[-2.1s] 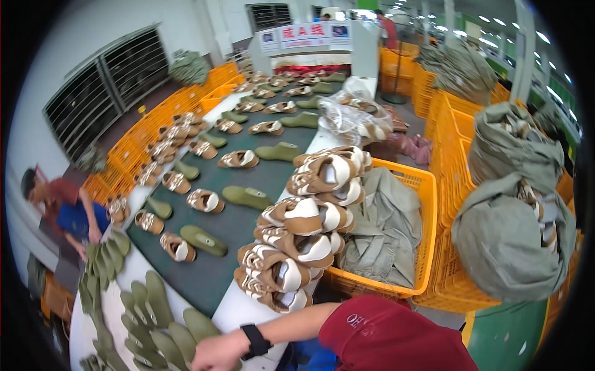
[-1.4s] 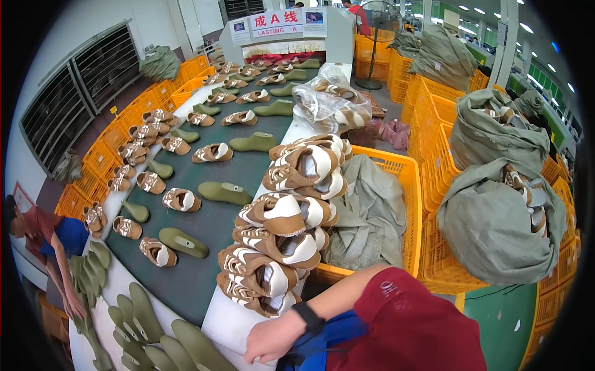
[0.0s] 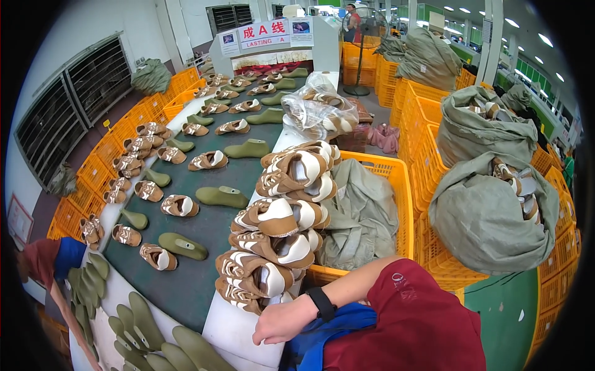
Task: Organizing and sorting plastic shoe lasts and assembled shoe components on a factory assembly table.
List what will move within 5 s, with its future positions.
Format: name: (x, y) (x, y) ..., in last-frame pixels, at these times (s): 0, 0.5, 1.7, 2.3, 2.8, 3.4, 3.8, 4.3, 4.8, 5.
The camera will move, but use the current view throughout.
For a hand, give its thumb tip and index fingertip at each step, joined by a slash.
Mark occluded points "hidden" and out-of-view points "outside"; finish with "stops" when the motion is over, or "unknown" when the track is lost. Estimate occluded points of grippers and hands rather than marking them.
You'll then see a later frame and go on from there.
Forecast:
green plastic shoe last: (198, 349) (198, 349) (198, 349) (202, 356) (203, 346) (176, 299) (177, 284) stops
brown and white shoe upper: (254, 272) (254, 272) (254, 272) (254, 272) (254, 272) (254, 272) (254, 272) (243, 276) (220, 319) (224, 327)
left hand: (278, 366)/(278, 357) outside outside (221, 369)/(205, 362) (222, 359)/(205, 351) (183, 298)/(173, 292) (212, 308)/(192, 295) (272, 332)/(253, 316) (190, 344)/(194, 329) (193, 348)/(201, 335)
right hand: (270, 344)/(262, 344) (240, 274)/(231, 275) (218, 342)/(208, 340) (295, 334)/(282, 331) (292, 315)/(280, 309) (295, 318)/(286, 313) (288, 318)/(276, 314) (271, 296)/(265, 287) (247, 291)/(237, 310) (246, 309)/(246, 330)

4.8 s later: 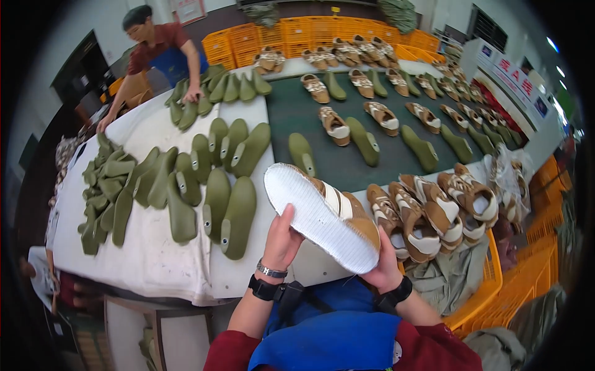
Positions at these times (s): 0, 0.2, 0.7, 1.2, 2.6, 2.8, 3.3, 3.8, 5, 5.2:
brown and white shoe upper: (323, 217) (312, 226) (268, 237) (296, 239) (310, 234) (312, 233) (307, 233) (304, 234) (319, 236) (299, 224)
left hand: (289, 206)/(302, 201) (281, 210)/(296, 210) (277, 258)/(278, 239) (306, 269)/(298, 246) (294, 269)/(288, 249) (299, 267)/(298, 249) (296, 264)/(295, 254) (288, 269)/(294, 269) (308, 280)/(301, 262) (291, 270)/(280, 258)
right hand: (377, 227)/(353, 229) (364, 237)/(342, 247) (296, 291)/(294, 281) (315, 257)/(318, 225) (305, 269)/(298, 246) (306, 269)/(297, 247) (301, 270)/(295, 252) (306, 268)/(299, 252) (318, 254)/(317, 233) (317, 276)/(312, 256)

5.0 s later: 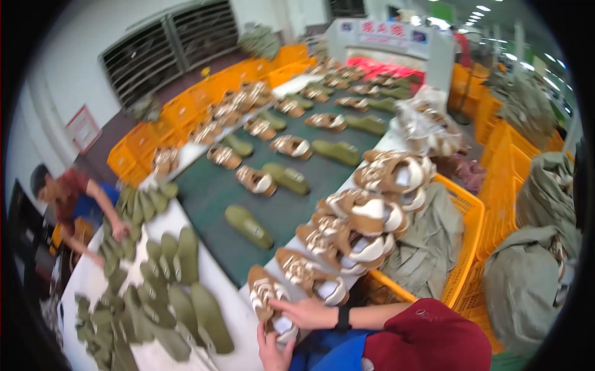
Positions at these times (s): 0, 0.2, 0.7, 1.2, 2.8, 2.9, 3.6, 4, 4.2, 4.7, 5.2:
brown and white shoe upper: (271, 303) (249, 304) (219, 240) (218, 210) stops
green plastic shoe last: (211, 317) (211, 317) (211, 317) (211, 317) (244, 305) (244, 305) (251, 296) stops
green plastic shoe last: (168, 339) (168, 339) (168, 339) (168, 339) (162, 332) (162, 332) (198, 351) (215, 329) stops
green plastic shoe last: (155, 307) (155, 307) (155, 307) (155, 307) (155, 307) (155, 307) (155, 307) (155, 307) (155, 307) (152, 307) (147, 293)
left hand: (292, 338)/(276, 328) (273, 338)/(257, 335) (225, 250)/(213, 246) (218, 254)/(209, 244) (185, 343)/(155, 338) (186, 342)/(157, 340) (211, 361)/(207, 355) (236, 341)/(210, 331) (227, 340)/(202, 327) (169, 312)/(147, 310) (151, 306)/(133, 302)
right hand: (285, 315)/(272, 300) (298, 330)/(282, 317) (315, 336)/(306, 334) (311, 331)/(305, 330) (265, 335)/(250, 322) (266, 335)/(251, 323) (267, 335)/(253, 323) (267, 333)/(253, 320) (267, 332)/(254, 320) (271, 333)/(258, 321) (275, 334)/(261, 322)

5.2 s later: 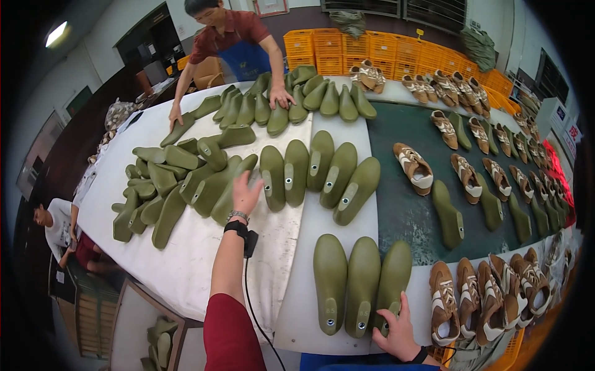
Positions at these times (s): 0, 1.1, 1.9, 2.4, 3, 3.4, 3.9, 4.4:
pair of green plastic shoe lasts: (207, 185) (209, 182) (220, 191) (275, 299) outside outside outside hidden
left hand: (265, 190)/(246, 170) (218, 203)/(204, 187) (219, 205)/(207, 206) (259, 300)/(241, 296) (348, 307)/(338, 288) (370, 306)/(367, 294) (368, 309)/(368, 296) (376, 311)/(375, 297)
right hand: (376, 331)/(381, 313) (381, 328)/(387, 310) (382, 327)/(388, 310) (378, 320)/(385, 303) (375, 319)/(383, 303) (371, 320)/(379, 301) stops

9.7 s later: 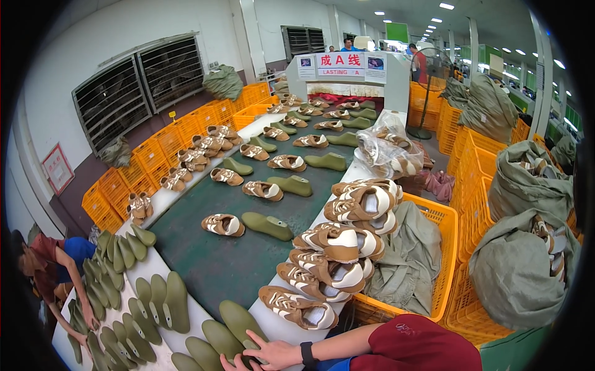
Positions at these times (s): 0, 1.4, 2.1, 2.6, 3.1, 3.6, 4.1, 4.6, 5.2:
green plastic shoe last: (244, 326) (244, 326) (244, 326) (244, 326) (244, 326) (234, 312) (226, 284) (229, 275) (231, 274)
right hand: (262, 366)/(246, 354) (263, 366)/(247, 353) (261, 366)/(245, 355) (261, 365)/(246, 356) (269, 361)/(255, 350) (254, 333)/(246, 330) (237, 292)/(229, 291) (239, 282)/(230, 281) (242, 283)/(230, 280)

